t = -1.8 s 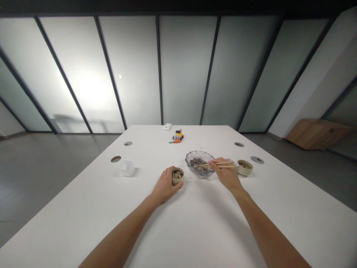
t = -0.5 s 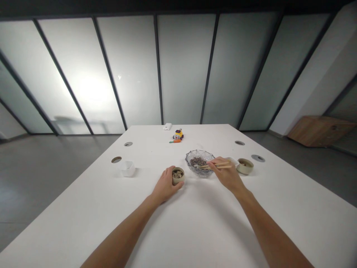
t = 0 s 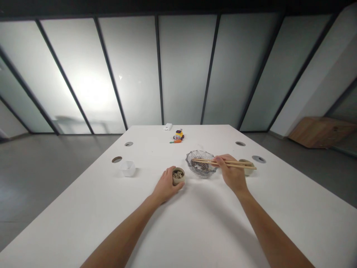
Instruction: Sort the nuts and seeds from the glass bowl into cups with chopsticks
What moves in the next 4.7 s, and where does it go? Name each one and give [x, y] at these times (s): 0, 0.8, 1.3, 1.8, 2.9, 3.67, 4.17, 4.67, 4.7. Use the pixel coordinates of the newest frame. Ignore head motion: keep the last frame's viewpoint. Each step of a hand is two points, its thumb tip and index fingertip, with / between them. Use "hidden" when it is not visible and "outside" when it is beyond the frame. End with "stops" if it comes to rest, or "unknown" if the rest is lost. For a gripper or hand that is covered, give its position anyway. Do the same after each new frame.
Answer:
pair of wooden chopsticks: [221, 163] [218, 164] [218, 165] [218, 166] [217, 163] [211, 166] [212, 166] [217, 163] [217, 163]
right hand: [216, 157]/[213, 162] [210, 160]/[209, 166] [213, 159]/[211, 164] [210, 162]/[209, 166] [213, 158]/[211, 163] [207, 162]/[204, 166] [207, 161]/[204, 165] [213, 158]/[208, 163] [214, 157]/[209, 162]

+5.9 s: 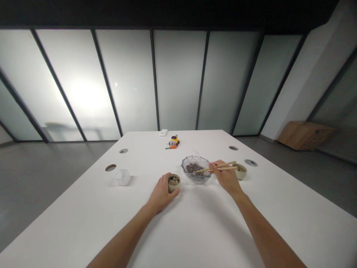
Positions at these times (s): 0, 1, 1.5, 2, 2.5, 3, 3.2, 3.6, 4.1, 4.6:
pair of wooden chopsticks: [216, 168] [213, 171] [213, 169] [215, 162] [221, 165] [214, 170] [214, 168] [215, 168] [217, 169] [206, 170]
right hand: [209, 163]/[208, 169] [205, 167]/[204, 173] [208, 163]/[205, 168] [207, 158]/[209, 165] [213, 161]/[213, 165] [207, 165]/[206, 169] [209, 163]/[208, 166] [208, 164]/[207, 167] [209, 165]/[208, 169] [201, 165]/[201, 170]

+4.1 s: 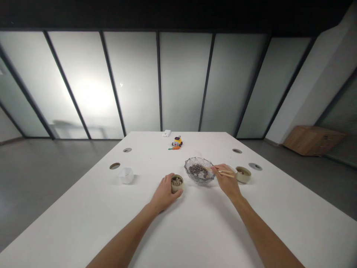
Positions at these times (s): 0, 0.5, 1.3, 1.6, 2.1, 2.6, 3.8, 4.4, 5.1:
pair of wooden chopsticks: [220, 171] [209, 172] [220, 167] [221, 169] [221, 169] [221, 169] [221, 169] [229, 167] [212, 159]
right hand: [212, 167]/[211, 171] [205, 167]/[204, 171] [212, 163]/[212, 166] [215, 166]/[214, 170] [215, 165]/[214, 169] [215, 165]/[214, 168] [215, 165]/[215, 170] [222, 159]/[219, 165] [205, 158]/[205, 161]

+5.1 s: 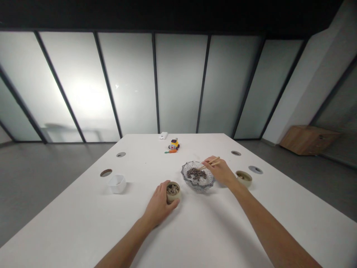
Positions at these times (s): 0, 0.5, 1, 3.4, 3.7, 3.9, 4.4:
pair of wooden chopsticks: [210, 164] [208, 164] [266, 181] [224, 191] [227, 192] [226, 193] [220, 180]
round beige ceramic cup: [172, 193] [173, 193] [188, 204] [253, 190] stops
translucent square plastic cup: [118, 184] [118, 184] [118, 184] [118, 184] [118, 184] [118, 184] [138, 182]
left hand: [175, 201]/[172, 184] [175, 200]/[170, 183] [189, 217]/[187, 192] [241, 205]/[237, 188] unknown
right hand: [203, 162]/[204, 166] [201, 161]/[201, 166] [264, 171]/[252, 173] [219, 185]/[212, 184] [220, 187]/[214, 186] [220, 188]/[213, 186] [212, 176]/[209, 175]

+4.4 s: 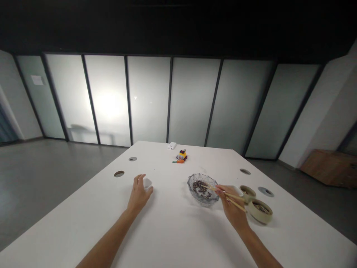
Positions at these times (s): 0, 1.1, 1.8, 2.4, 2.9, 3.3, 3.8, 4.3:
pair of wooden chopsticks: [226, 195] [216, 193] [215, 193] [213, 192] [217, 192] [217, 193] [220, 191] [221, 192]
translucent square plastic cup: [146, 185] [182, 204] [182, 205] [182, 205] [184, 206] [184, 206] [184, 205] [181, 203]
left hand: [149, 186]/[146, 175] [182, 216]/[183, 193] [186, 221]/[181, 192] [186, 221]/[182, 194] [185, 221]/[182, 195] [185, 220]/[183, 195] [185, 219]/[182, 195] [185, 215]/[181, 194]
right hand: [218, 190]/[214, 188] [210, 189]/[209, 191] [210, 189]/[208, 190] [208, 188]/[207, 190] [211, 187]/[209, 189] [211, 188]/[210, 191] [216, 186]/[214, 190] [217, 186]/[214, 190]

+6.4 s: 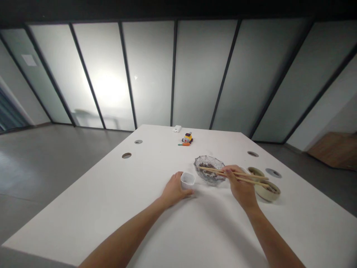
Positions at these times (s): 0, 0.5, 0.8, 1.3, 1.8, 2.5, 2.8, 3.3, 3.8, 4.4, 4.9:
right hand: [225, 169]/[222, 173] [220, 172]/[218, 174] [222, 172]/[219, 174] [234, 166]/[229, 169] [227, 169]/[225, 172] [223, 172]/[221, 174] stops

